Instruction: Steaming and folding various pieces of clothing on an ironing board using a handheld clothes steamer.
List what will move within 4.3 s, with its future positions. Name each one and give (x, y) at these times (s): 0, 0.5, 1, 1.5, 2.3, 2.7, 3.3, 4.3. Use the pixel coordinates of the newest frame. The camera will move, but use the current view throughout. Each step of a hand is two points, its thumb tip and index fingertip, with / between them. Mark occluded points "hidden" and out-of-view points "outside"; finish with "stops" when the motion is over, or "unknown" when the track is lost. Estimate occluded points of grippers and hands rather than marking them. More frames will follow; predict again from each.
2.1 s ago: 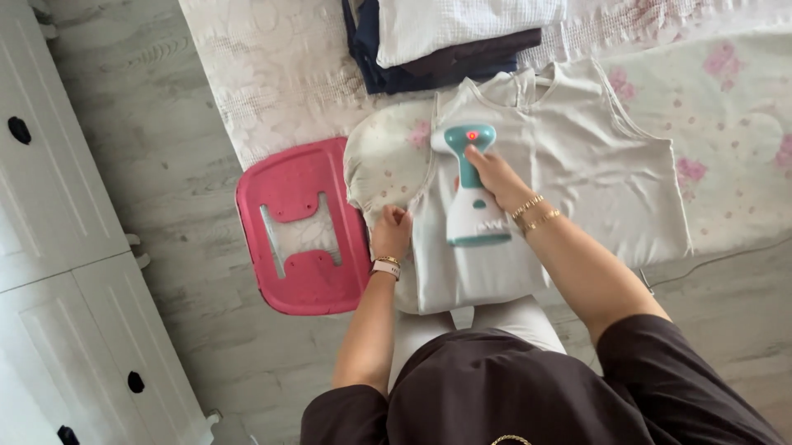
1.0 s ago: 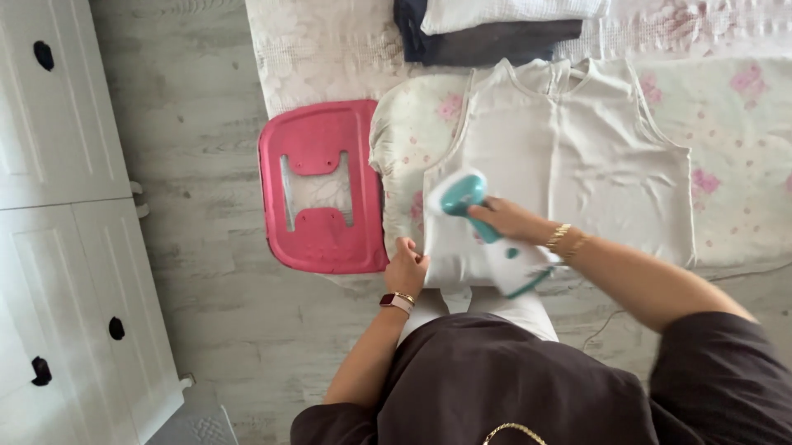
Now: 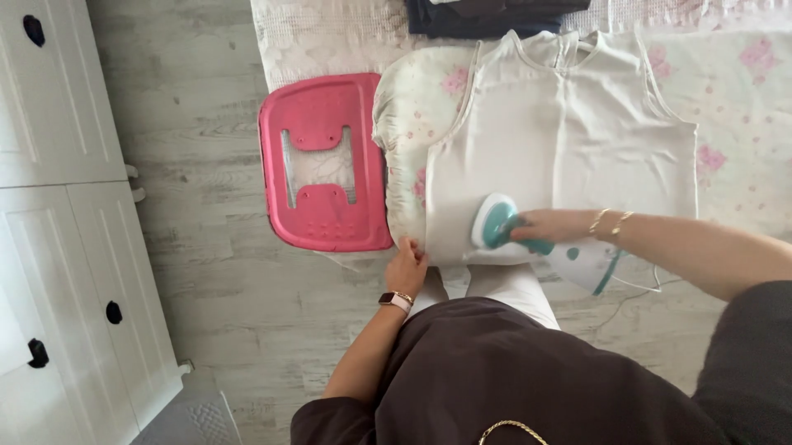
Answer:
white and teal handheld steamer: (548, 246) (525, 254) (573, 212) (589, 176) (617, 148) (578, 239) (642, 170) (602, 224)
left hand: (427, 254)/(414, 245) (411, 237)/(402, 227) (478, 260)/(491, 238) (476, 265)/(490, 242) (512, 274)/(529, 251) (515, 271)/(524, 246) (518, 267)/(534, 243) (506, 254)/(512, 225)
right hand: (511, 236)/(509, 236) (508, 232)/(501, 229) (588, 180)/(565, 190) (609, 142)/(583, 155) (647, 120)/(622, 128) (611, 214)/(582, 217) (684, 152)/(650, 153) (641, 213)/(613, 211)

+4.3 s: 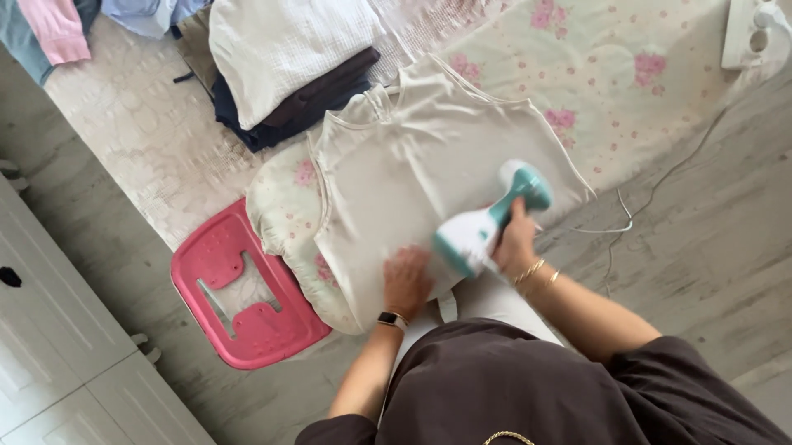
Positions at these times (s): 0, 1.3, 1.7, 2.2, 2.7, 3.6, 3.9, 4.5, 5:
white and teal handheld steamer: (493, 220) (490, 209) (530, 170) (470, 180) (472, 148) (425, 165) (432, 208) (403, 164) (410, 157)
left hand: (433, 278)/(426, 250) (385, 260)/(366, 237) stops
right hand: (519, 197)/(498, 203) (516, 182)/(493, 193) (561, 143)/(533, 151) (471, 143)/(459, 158) (467, 113)/(459, 134) (414, 133)/(412, 150) (415, 176)/(414, 186) (393, 128)/(390, 143) (400, 122)/(397, 137)

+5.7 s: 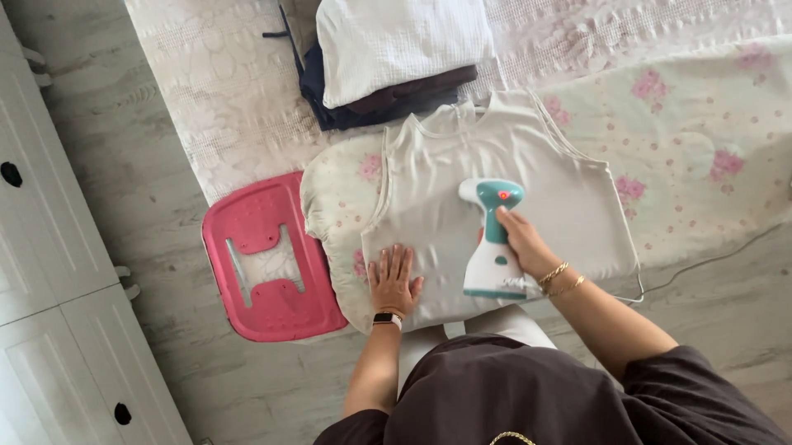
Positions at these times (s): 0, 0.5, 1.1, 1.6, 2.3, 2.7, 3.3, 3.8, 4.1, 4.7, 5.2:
white and teal handheld steamer: (495, 240) (512, 198) (551, 193) (555, 282) (561, 256) (492, 270) (485, 285) (437, 234) (460, 262) (762, 251) (771, 233)
left hand: (420, 277)/(409, 248) (421, 279)/(409, 250) (420, 277)/(409, 249) (420, 277)/(408, 250) (418, 277)/(407, 250) (419, 278)/(407, 250) (414, 277)/(402, 251) (409, 277)/(396, 252) (408, 278)/(395, 253) (388, 301)/(370, 288) (380, 300)/(370, 302)
right hand: (498, 207)/(485, 217) (522, 165)/(506, 174) (559, 157)/(539, 165) (562, 245)/(539, 253) (563, 221)/(542, 232) (484, 232)/(477, 241) (481, 241)/(475, 252) (430, 192)/(427, 202) (464, 218)/(453, 223) (694, 238)/(719, 227) (692, 214)/(701, 213)

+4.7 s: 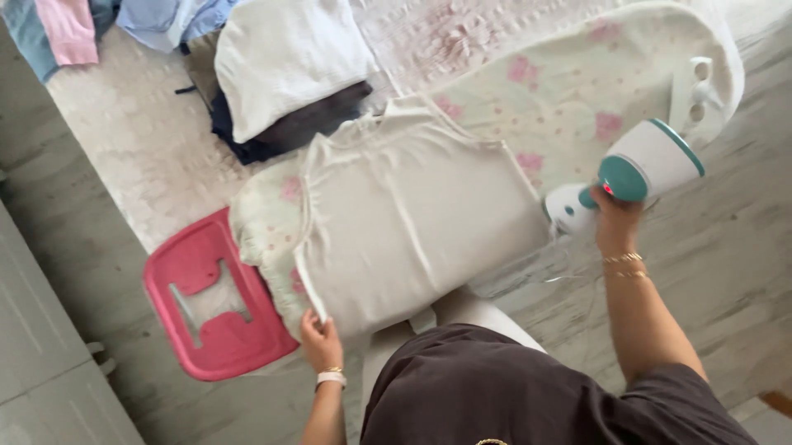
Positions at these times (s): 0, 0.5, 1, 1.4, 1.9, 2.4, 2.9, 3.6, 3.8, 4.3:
white and teal handheld steamer: (622, 179) (634, 164) (627, 158) stops
cream sleeveless blouse: (408, 220) (413, 211) (420, 212) (404, 223) (410, 247) (421, 231) (426, 233) (413, 235) stops
left hand: (330, 317)/(310, 308) (326, 319)/(317, 325) (329, 323)/(324, 327) (321, 345)/(317, 348) (326, 349)/(317, 346) (337, 196)/(329, 180) (328, 176)/(323, 177) (375, 242)/(358, 223) (377, 249)/(355, 228) (407, 235)/(391, 210)
right hand: (592, 190)/(610, 175) (588, 170)/(597, 168) (546, 225)/(548, 206) (546, 232)/(550, 226) (539, 247)/(541, 242) (456, 145)/(454, 133) (442, 129)/(445, 126) (454, 208)/(452, 184) (450, 210)/(450, 178) (536, 228)/(537, 220)

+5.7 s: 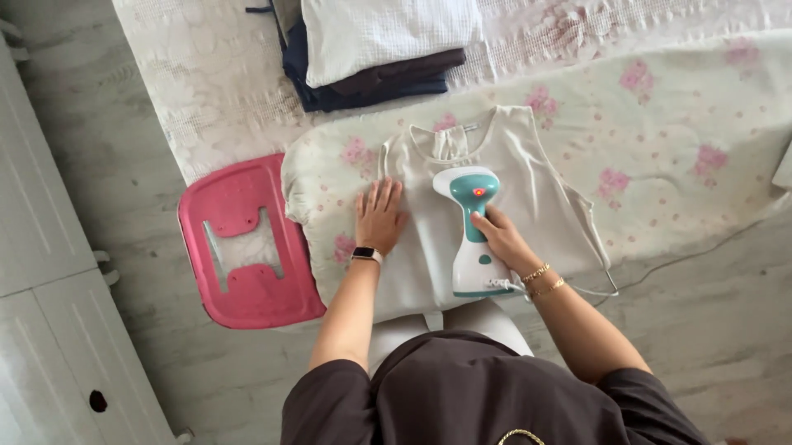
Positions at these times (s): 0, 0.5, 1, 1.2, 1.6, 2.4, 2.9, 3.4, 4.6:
white and teal handheld steamer: (476, 235) (464, 223) (481, 215) (489, 208) (437, 228) (422, 208) (404, 175) (393, 175) (493, 203)
left hand: (405, 214)/(398, 181) (400, 215)/(394, 183) (398, 202)/(396, 174) (395, 184)/(394, 155) (373, 165)/(370, 143) (378, 143)/(376, 140) (366, 185)/(368, 176) (373, 251)/(377, 240) (408, 235)/(412, 224)
right hand: (478, 214)/(470, 212) (467, 202)/(464, 204) (481, 195)/(475, 199) (491, 188)/(485, 189) (432, 214)/(438, 216) (421, 193)/(424, 201) (404, 159)/(409, 167) (396, 156)/(399, 165) (494, 182)/(487, 186)

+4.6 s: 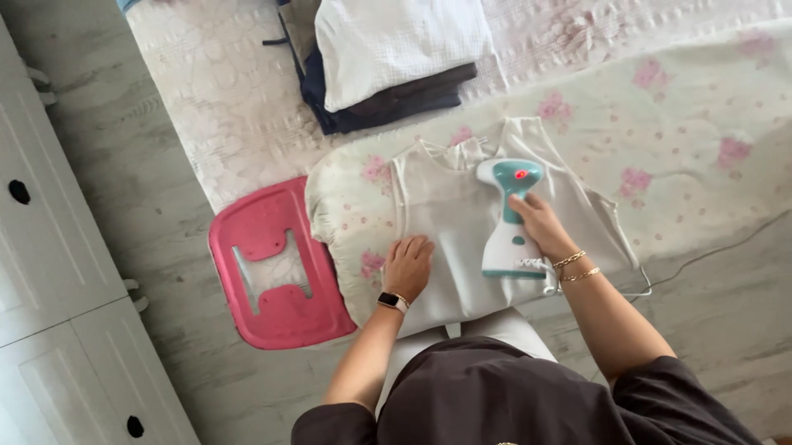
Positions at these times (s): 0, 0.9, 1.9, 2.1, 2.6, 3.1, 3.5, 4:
white and teal handheld steamer: (512, 220) (530, 239) (540, 178) (541, 195) (551, 187) (554, 276) (553, 269) (554, 263)
left hand: (427, 254)/(431, 243) (532, 125)/(527, 119) (432, 257)/(427, 240) (434, 256)/(425, 233) (434, 260)/(425, 235) (432, 264)/(422, 237) stops
right hand: (510, 197)/(503, 200) (533, 219)/(523, 215) (547, 152)/(534, 158) (547, 168)/(534, 173) (558, 162)/(545, 172) (548, 254)/(539, 262) (548, 251)/(540, 257) (554, 247)/(543, 247)

